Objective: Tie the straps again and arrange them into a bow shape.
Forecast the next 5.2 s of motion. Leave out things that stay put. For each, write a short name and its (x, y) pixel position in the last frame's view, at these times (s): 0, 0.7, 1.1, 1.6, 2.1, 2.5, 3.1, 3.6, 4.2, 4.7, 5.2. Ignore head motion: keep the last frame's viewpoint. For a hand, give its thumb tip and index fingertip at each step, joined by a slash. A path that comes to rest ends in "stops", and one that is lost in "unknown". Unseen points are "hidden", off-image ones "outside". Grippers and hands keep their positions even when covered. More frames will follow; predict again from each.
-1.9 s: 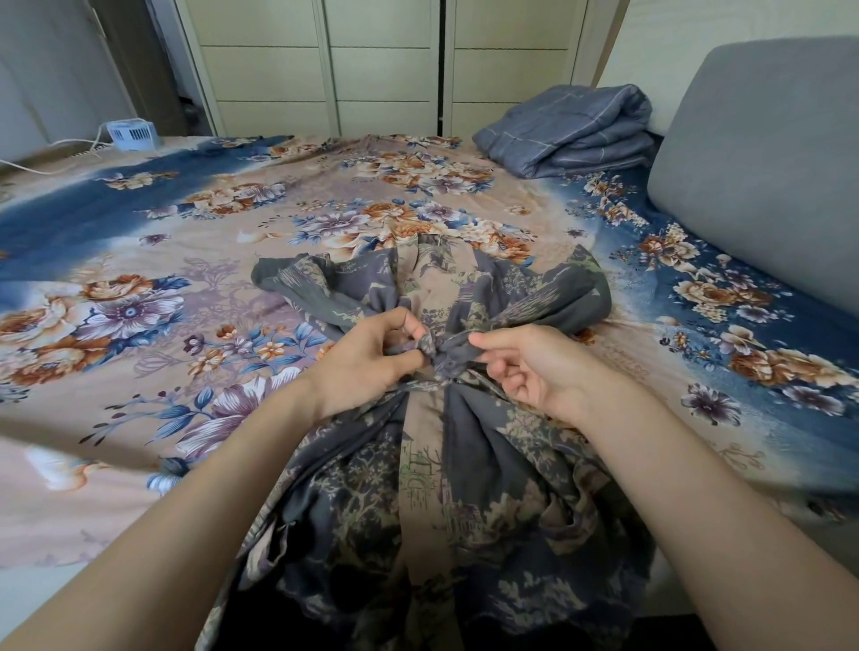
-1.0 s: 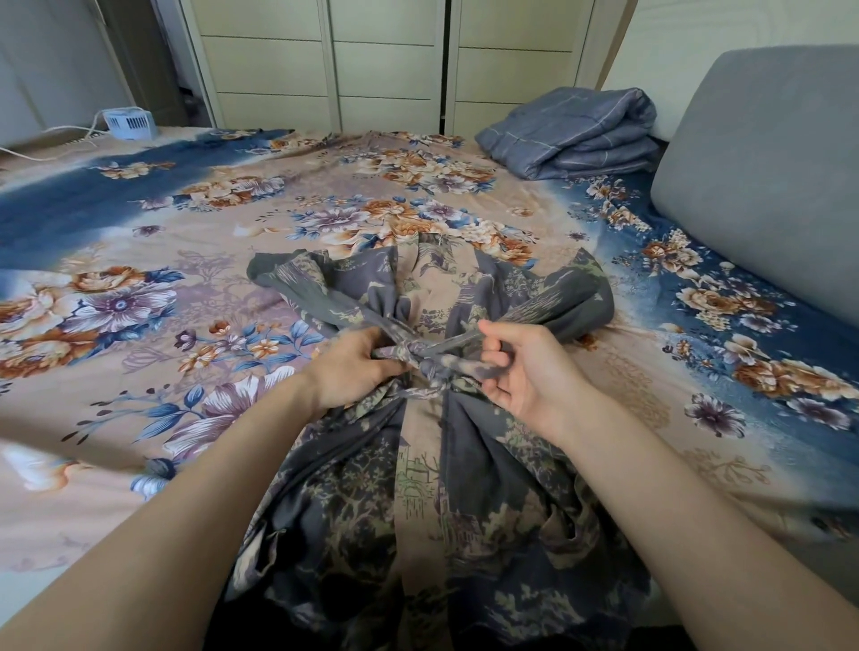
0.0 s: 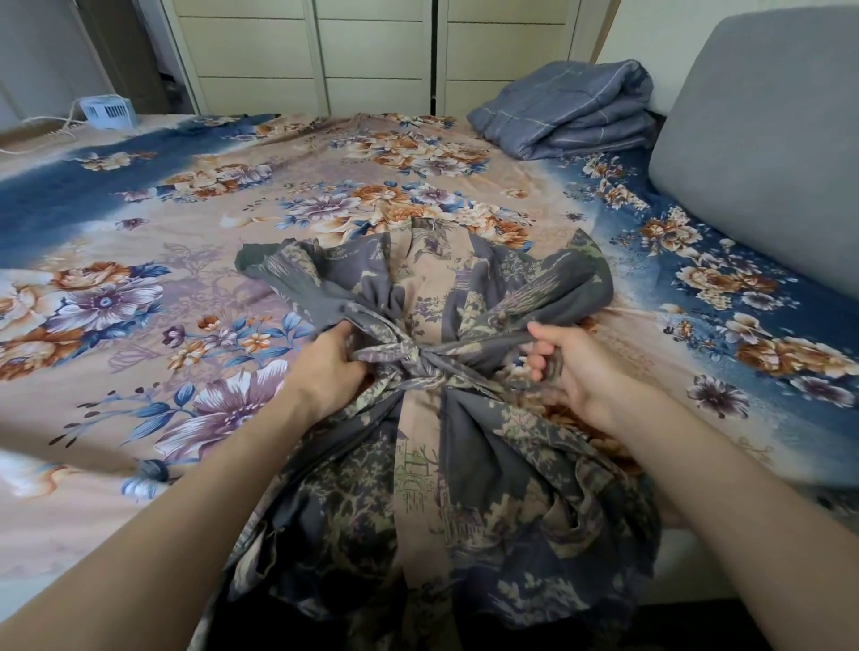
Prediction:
grey patterned robe sash: (419, 358) (412, 373) (411, 363) (425, 354) (421, 371) (413, 366) (404, 373) (399, 372) (398, 358) (400, 362) (394, 373)
left hand: (371, 360)/(369, 338) (360, 378)/(353, 359) (369, 357)/(354, 357) (386, 279)/(396, 301) (370, 311)/(369, 322) (378, 284)/(388, 307) (369, 296)/(369, 300) (364, 292)/(391, 307) (357, 284)/(355, 277) (331, 287)/(329, 277) (322, 293)/(331, 263)
right hand: (524, 324)/(544, 347) (531, 360)/(525, 351) (524, 309)/(531, 334) (494, 286)/(505, 314) (477, 320)/(486, 341) (427, 352)/(415, 347) (414, 364)/(409, 369) (397, 363)/(409, 374) (402, 357)/(411, 385) (412, 359)/(415, 382) (403, 367)/(407, 395)

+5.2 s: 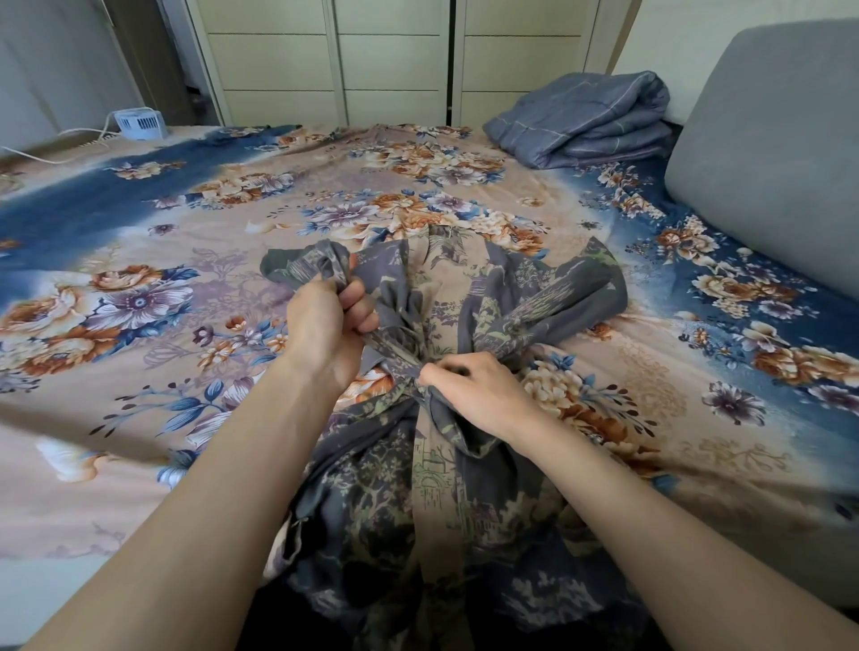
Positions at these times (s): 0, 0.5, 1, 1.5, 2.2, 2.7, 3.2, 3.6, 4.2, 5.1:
grey patterned robe sash: (413, 372) (410, 382) (422, 389) (427, 395) (421, 389) (429, 381) (414, 389) (418, 400) (432, 391) (441, 380)
left hand: (346, 295)/(356, 267) (325, 294)/(344, 268) (364, 310)/(362, 327) (422, 379)/(416, 378) (427, 375)/(412, 375) (415, 375)/(386, 369) (373, 389)/(363, 391) (362, 402)/(362, 401) (457, 354)/(416, 366) (450, 333)/(418, 307)
right hand: (422, 366)/(426, 394) (412, 381)/(416, 388) (444, 393)/(429, 371) (438, 398)/(428, 380) (422, 386)/(423, 390) (495, 336)/(487, 349) (484, 400)/(509, 398) (511, 412)/(534, 419) (504, 392)/(502, 397) (501, 395)/(517, 408)

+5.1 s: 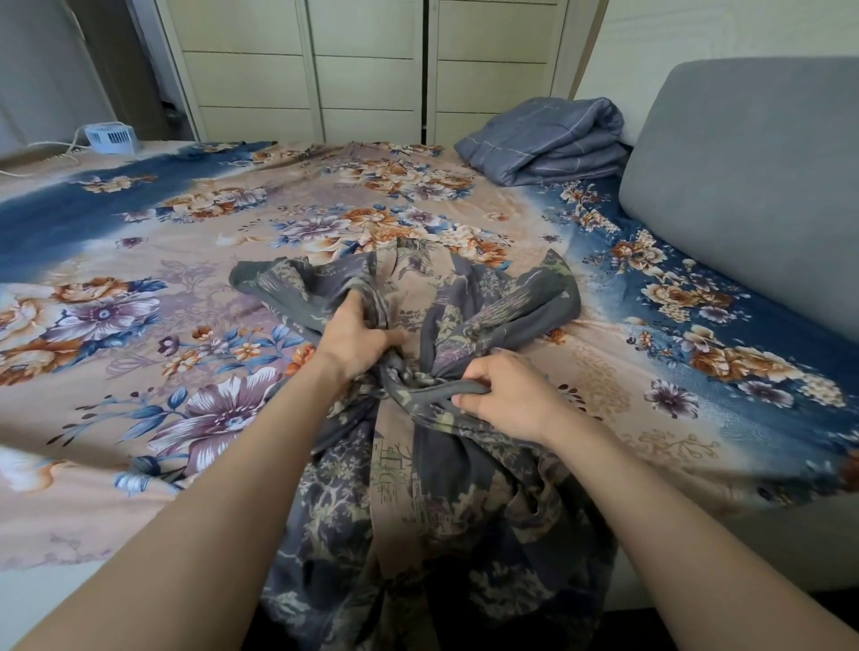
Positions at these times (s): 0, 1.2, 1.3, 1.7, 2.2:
grey patterned robe sash: (400, 383) (400, 377) (398, 378) (397, 370) (386, 367)
left hand: (409, 338)/(380, 314) (332, 384)/(321, 377) (323, 386)/(303, 395) (296, 375)/(288, 389) (244, 396)/(248, 374)
right hand: (455, 395)/(469, 406) (522, 363)/(525, 351) (517, 367)/(521, 352) (510, 382)/(515, 363) (518, 394)/(522, 373)

